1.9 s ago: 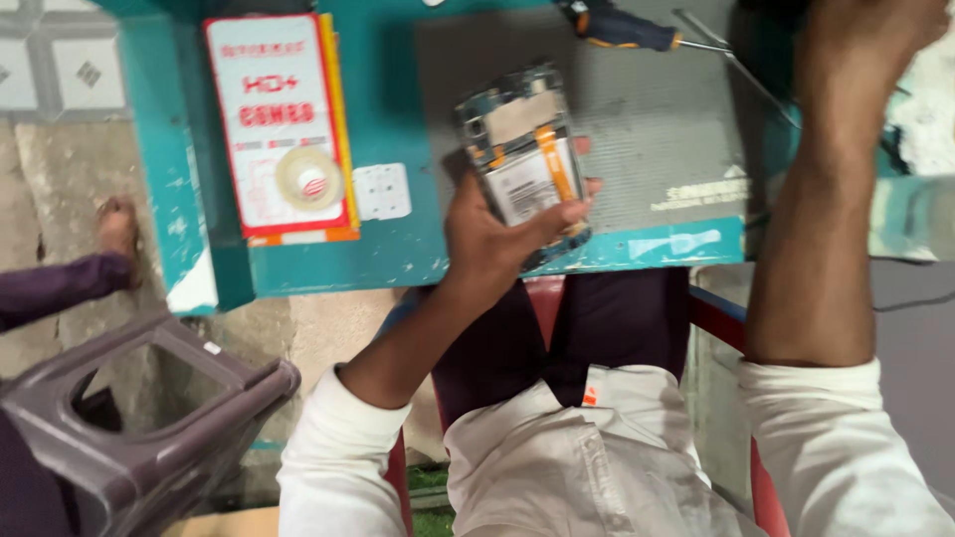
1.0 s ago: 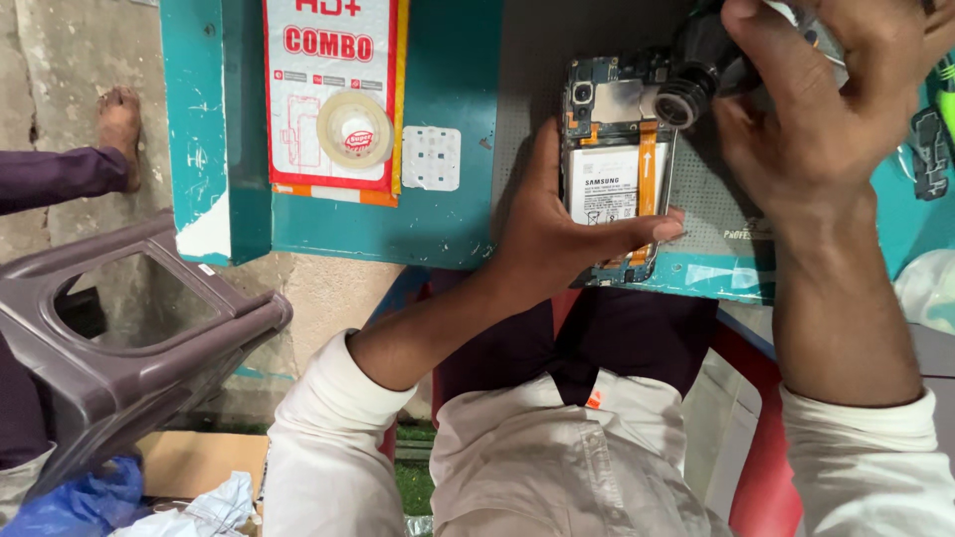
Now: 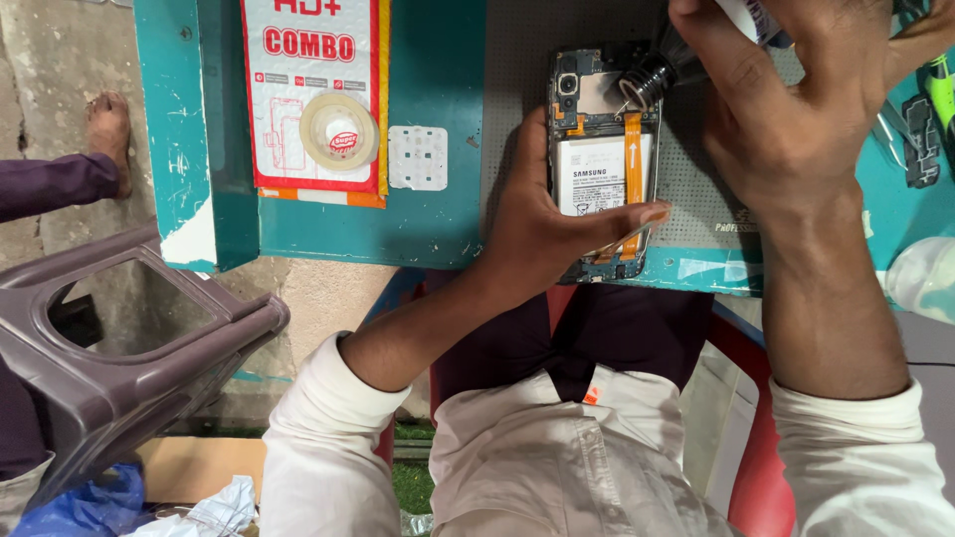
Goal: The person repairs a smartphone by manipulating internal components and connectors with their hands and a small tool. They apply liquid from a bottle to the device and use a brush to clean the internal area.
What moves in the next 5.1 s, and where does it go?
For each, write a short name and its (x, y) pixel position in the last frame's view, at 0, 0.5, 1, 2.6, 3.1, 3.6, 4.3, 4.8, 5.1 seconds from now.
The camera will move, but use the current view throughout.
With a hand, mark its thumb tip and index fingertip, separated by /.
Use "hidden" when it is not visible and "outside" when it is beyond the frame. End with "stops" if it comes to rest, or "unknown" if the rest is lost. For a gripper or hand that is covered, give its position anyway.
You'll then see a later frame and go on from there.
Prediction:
dark liquid bottle: (712, 27) (708, 23) (708, 21) hidden (949, 65) hidden hidden hidden hidden
green and black toothbrush: (940, 98) (940, 98) (940, 98) (940, 98) hidden hidden (733, 96) (742, 90) (764, 85)
left hand: (650, 220)/(595, 113) (648, 217)/(591, 108) (648, 219)/(589, 107) (638, 217)/(598, 124) (632, 211)/(594, 116) (649, 219)/(605, 127) (655, 219)/(605, 112) stops

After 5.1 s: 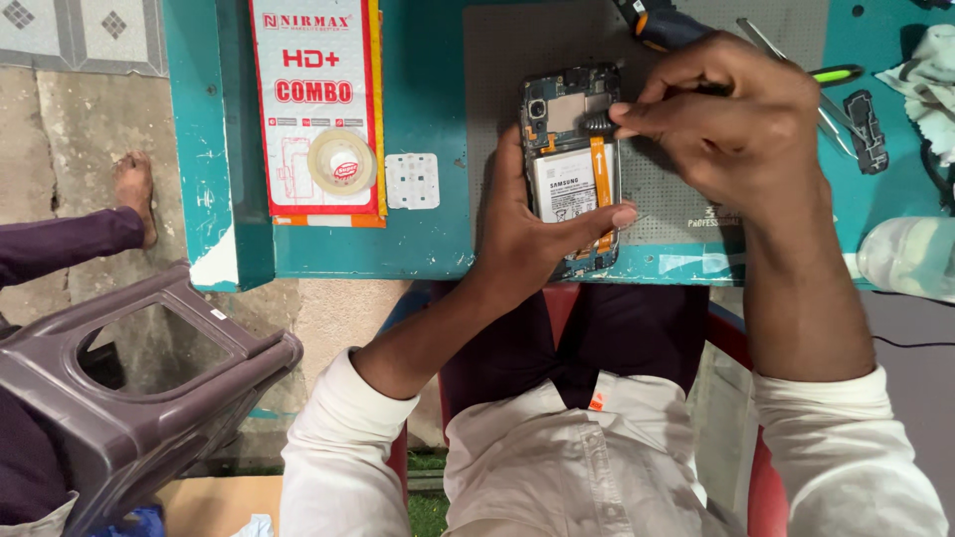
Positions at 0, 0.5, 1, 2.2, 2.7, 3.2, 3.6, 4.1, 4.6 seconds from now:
green and black toothbrush: (724, 95) (702, 102) (694, 102) (700, 104) (684, 113) (708, 100) (705, 102) (674, 115) (713, 92)
left hand: (625, 216)/(572, 131) (630, 221)/(573, 127) (629, 223)/(574, 126) (602, 199)/(566, 127) (596, 196)/(563, 124) (595, 197)/(561, 122) (591, 196)/(561, 127) stops
right hand: (641, 103)/(633, 113) (599, 130)/(607, 131) (596, 128)/(609, 132) (605, 147)/(621, 120) (607, 143)/(614, 123) (611, 139)/(628, 114) (618, 139)/(626, 117) (592, 147)/(604, 122) (608, 128)/(622, 100)

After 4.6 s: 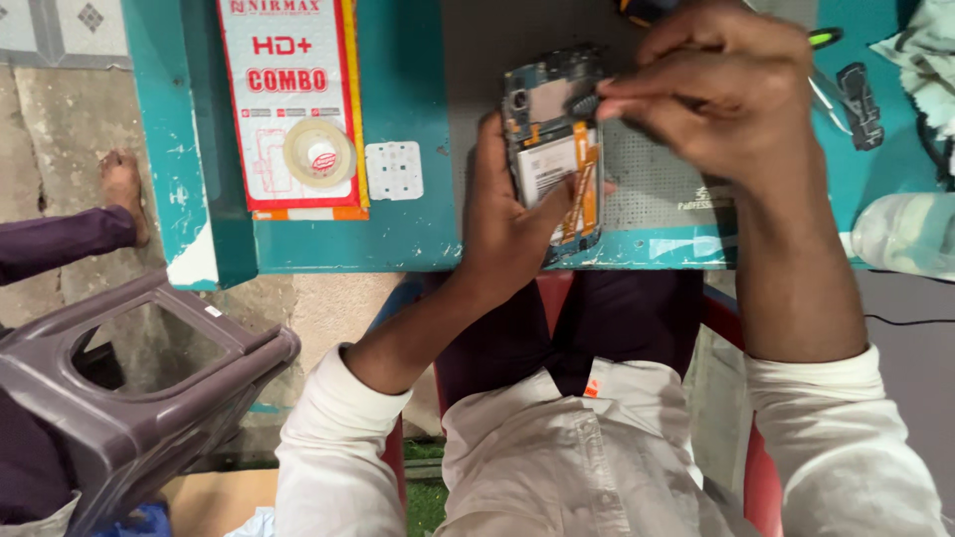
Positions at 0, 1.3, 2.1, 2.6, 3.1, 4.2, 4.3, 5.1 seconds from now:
opened Samsung smartphone: (554, 154) (498, 149) (498, 151) (536, 154) stops
green and black toothbrush: (707, 70) hidden hidden (703, 86) (670, 93) (666, 88) (637, 107) (649, 91)
left hand: (579, 179)/(545, 111) (537, 167)/(457, 95) (528, 176)/(485, 110) (564, 181)/(530, 121) stops

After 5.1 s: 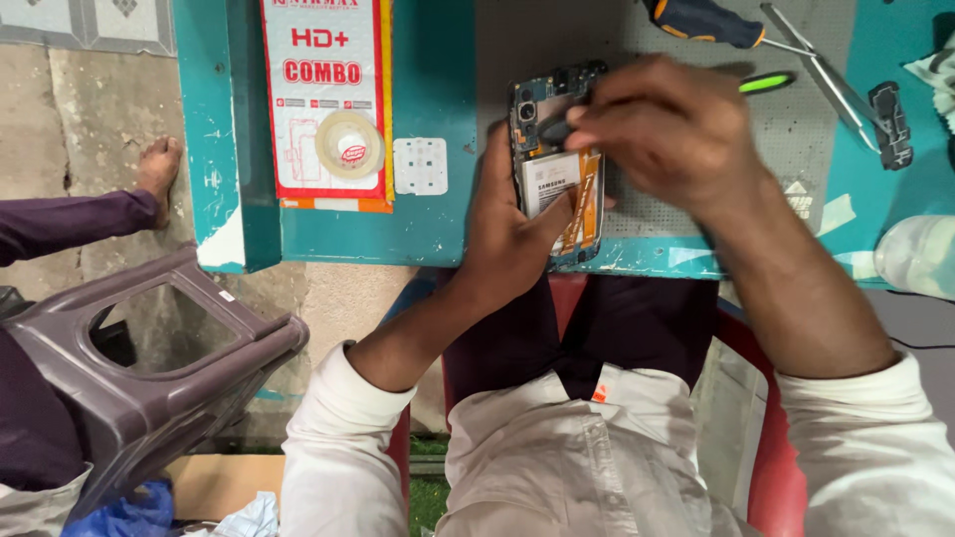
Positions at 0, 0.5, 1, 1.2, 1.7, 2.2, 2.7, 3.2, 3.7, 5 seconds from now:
green and black toothbrush: (668, 104) (682, 105) (656, 116) (671, 111) (670, 111) (663, 114) (681, 107) (660, 118) (692, 100) (729, 73)
right hand: (569, 135)/(593, 117) (589, 133)/(612, 104) (574, 146)/(585, 120) (585, 139)/(594, 114) (582, 142)/(594, 113) (575, 149)/(585, 120) (581, 147)/(598, 114) (572, 143)/(586, 115) (592, 134)/(601, 103) (629, 100)/(659, 68)

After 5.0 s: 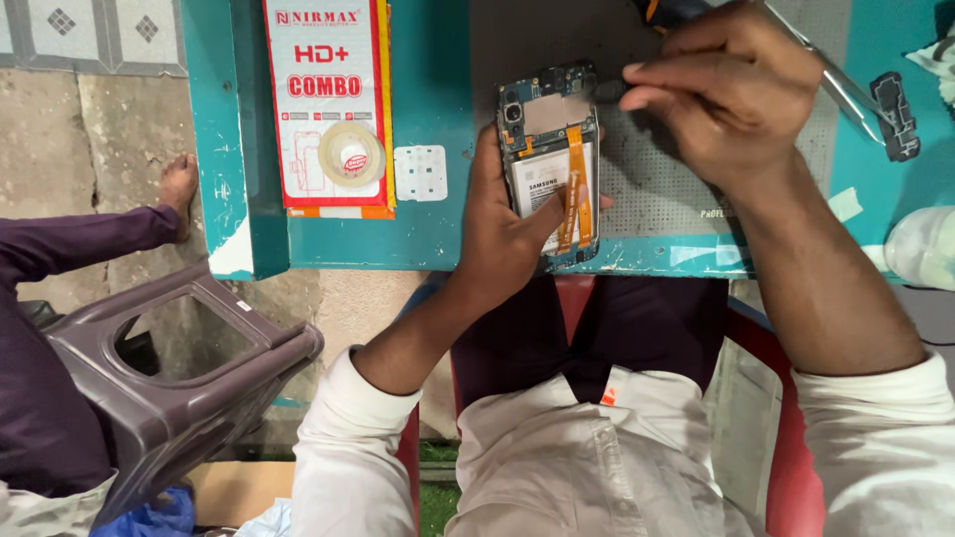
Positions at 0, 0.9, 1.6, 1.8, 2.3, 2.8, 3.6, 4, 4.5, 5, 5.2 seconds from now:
opened Samsung smartphone: (549, 166) (553, 161) (558, 170) (560, 173) (550, 167) (554, 158) (620, 191) (619, 188) (617, 174) stops
green and black toothbrush: (709, 72) (655, 106) (658, 99) (669, 96) (729, 80) (703, 250) (784, 176) (785, 174) (793, 159) (787, 150) (781, 155)
left hand: (576, 186)/(546, 125) (573, 184)/(541, 119) (576, 189)/(552, 122) (574, 189)/(552, 121) (572, 182)/(543, 119) (581, 213)/(536, 118) (558, 249)/(546, 128) (561, 244)/(545, 134) (564, 239)/(539, 135) (567, 238)/(556, 188) (571, 243)/(570, 180)
right hand: (613, 102)/(640, 70) (567, 139)/(576, 111) (572, 143)/(579, 111) (572, 140)/(579, 111) (624, 112)/(649, 75) (567, 271)/(631, 157) (681, 244)/(681, 139) (681, 242)/(672, 135) (680, 231)/(686, 131) (687, 170)/(690, 133) (677, 174)/(678, 143)

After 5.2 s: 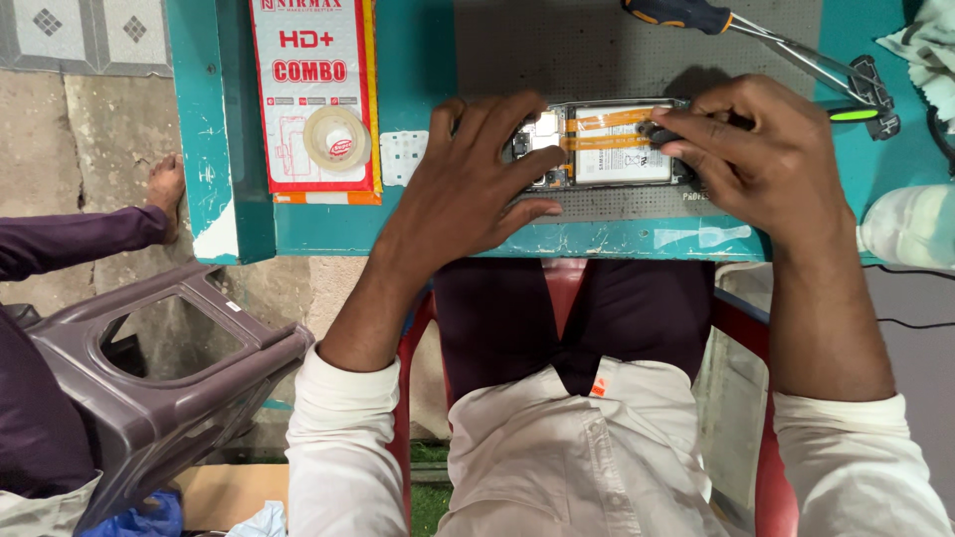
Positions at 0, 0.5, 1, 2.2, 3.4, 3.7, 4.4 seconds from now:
green and black toothbrush: (764, 124) (722, 134) (697, 6) outside (695, 10) (651, 33) (627, 46)
left hand: (560, 219)/(558, 156) (562, 218)/(564, 136) (558, 223)/(586, 161) (568, 169)/(554, 117) (594, 182)/(590, 147) (611, 229)/(620, 139) (642, 278)/(659, 167)
right hand: (663, 149)/(663, 115) (622, 177)/(636, 149) (594, 54)/(600, 28) (605, 52)/(616, 15) (592, 84)/(588, 57) (585, 107)/(570, 75) (579, 104)/(566, 101)

